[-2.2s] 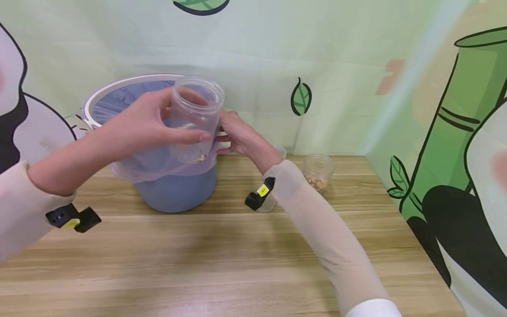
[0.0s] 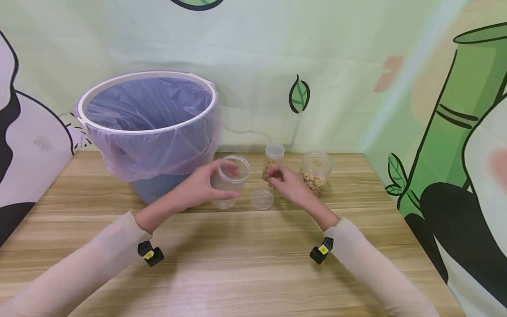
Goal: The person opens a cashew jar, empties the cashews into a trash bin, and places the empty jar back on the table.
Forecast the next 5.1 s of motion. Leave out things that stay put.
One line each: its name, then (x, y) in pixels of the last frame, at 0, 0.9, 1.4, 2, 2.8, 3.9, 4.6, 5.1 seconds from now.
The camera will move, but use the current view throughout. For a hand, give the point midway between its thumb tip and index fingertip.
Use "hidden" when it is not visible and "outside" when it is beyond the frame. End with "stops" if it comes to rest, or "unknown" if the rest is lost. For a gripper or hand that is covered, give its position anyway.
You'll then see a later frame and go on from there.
wide clear plastic lid: (262, 199) (261, 198) (253, 194) (251, 190) (254, 188) (255, 190) hidden hidden
left hand: (237, 181) (240, 175) (238, 173) (235, 173) (223, 183) (250, 192) (264, 172) (262, 167)
right hand: (264, 174) (261, 195) (253, 193) (252, 188) (255, 186) (267, 167) (272, 151) (273, 147)

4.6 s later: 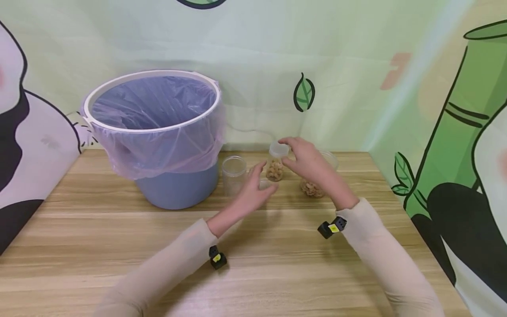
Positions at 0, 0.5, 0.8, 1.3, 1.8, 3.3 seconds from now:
left hand: (268, 170) (266, 166) (268, 163) (275, 158) (276, 155) (279, 163)

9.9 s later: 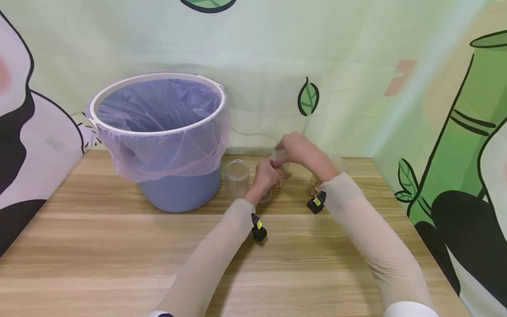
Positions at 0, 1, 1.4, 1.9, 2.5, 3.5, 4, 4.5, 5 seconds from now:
small clear cashew jar: (279, 171) (279, 171) (279, 171) (279, 170) (279, 170) (279, 168) (273, 163) stops
small translucent white lid: (279, 156) (280, 157) (279, 158) (279, 155) (282, 153) (294, 163) (288, 172) (285, 182) (286, 179)
left hand: (282, 168) (282, 168) (281, 169) (282, 168) (282, 168) (281, 166) (275, 162) stops
right hand: (271, 157) (272, 148) (273, 158) (271, 154) (276, 154) (287, 162) (283, 169) (283, 177) (282, 182)

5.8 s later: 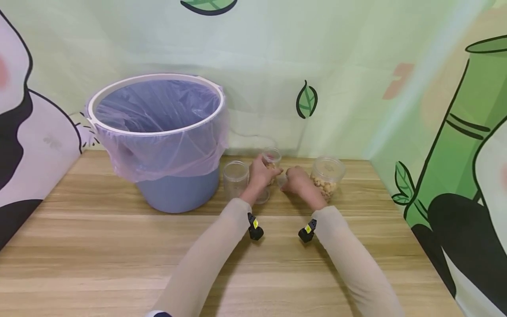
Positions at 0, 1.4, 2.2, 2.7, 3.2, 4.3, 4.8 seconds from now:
small clear cashew jar: (271, 167) (276, 154) (272, 149) (264, 150) (251, 149) (222, 134) (194, 108)
left hand: (273, 164) (279, 154) (276, 149) (269, 151) (258, 151) (233, 142) (207, 120)
right hand: (280, 183) (278, 170) (282, 157) (275, 155) (269, 153) (236, 129) (217, 116)

